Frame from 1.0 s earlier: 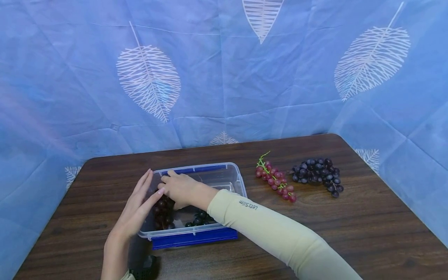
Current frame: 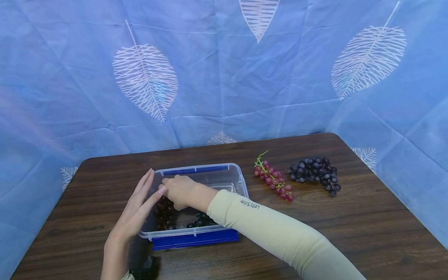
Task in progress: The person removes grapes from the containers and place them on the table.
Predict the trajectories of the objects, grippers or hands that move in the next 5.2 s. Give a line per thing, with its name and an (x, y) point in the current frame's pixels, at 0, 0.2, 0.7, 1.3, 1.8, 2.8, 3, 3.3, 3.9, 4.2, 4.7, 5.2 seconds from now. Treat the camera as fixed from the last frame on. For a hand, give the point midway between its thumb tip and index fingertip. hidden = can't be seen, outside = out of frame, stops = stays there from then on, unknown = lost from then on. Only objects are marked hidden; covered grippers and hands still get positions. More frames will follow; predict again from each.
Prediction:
large dark red grape bunch: (166, 204) (167, 202) (170, 197) (173, 191) (177, 189) (193, 176) (198, 173) (205, 170) (219, 167) (229, 166) (241, 168) (255, 168)
right hand: (172, 199) (173, 197) (176, 191) (180, 184) (184, 181) (202, 168) (208, 165) (215, 164) (230, 162) (239, 160) (251, 163) (265, 162)

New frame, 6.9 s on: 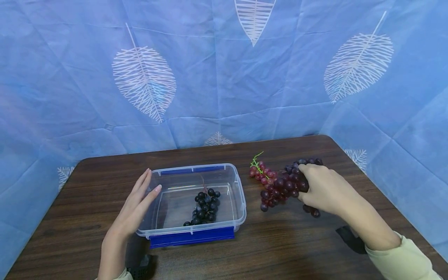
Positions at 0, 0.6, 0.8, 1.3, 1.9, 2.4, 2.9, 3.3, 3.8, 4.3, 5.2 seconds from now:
large dark red grape bunch: (295, 186) (301, 203) (302, 208) (299, 218) (299, 228) (301, 227) stops
right hand: (303, 182) (311, 198) (312, 205) (311, 218) (310, 230) (312, 225) (306, 222) (291, 215) (264, 203) (240, 197) (221, 198)

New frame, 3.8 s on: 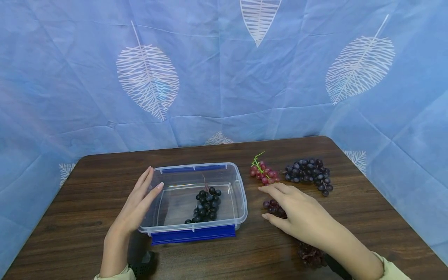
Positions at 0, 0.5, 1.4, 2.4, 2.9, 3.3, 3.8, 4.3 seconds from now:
blue-black grape bunch: (206, 205) (206, 205) (206, 205) (206, 205) (205, 208) (205, 208) (203, 209) (198, 211)
right hand: (265, 202) (242, 195) (223, 197) (208, 207) (206, 213) (205, 215) (202, 212) (201, 209)

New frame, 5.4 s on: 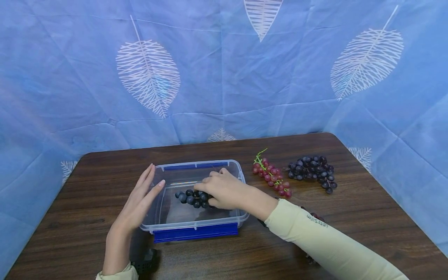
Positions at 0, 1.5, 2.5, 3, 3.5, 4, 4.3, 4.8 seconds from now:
blue-black grape bunch: (202, 199) (218, 178) (237, 170) (254, 169) (271, 170) (280, 171) (284, 172) (295, 173)
right hand: (205, 195) (221, 175) (242, 165) (259, 165) (274, 166) (283, 167) (287, 168) (298, 170)

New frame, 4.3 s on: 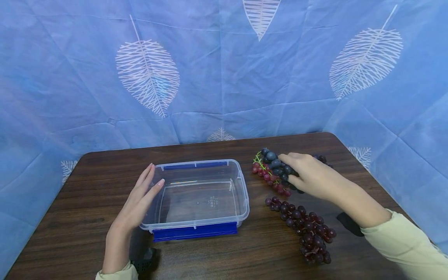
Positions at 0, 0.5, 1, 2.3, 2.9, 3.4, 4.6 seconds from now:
blue-black grape bunch: (283, 171) (294, 172) (307, 177) (334, 196) (339, 203) (340, 209) hidden
right hand: (287, 167) (297, 169) (311, 173) (338, 191) (343, 200) (341, 205) unknown

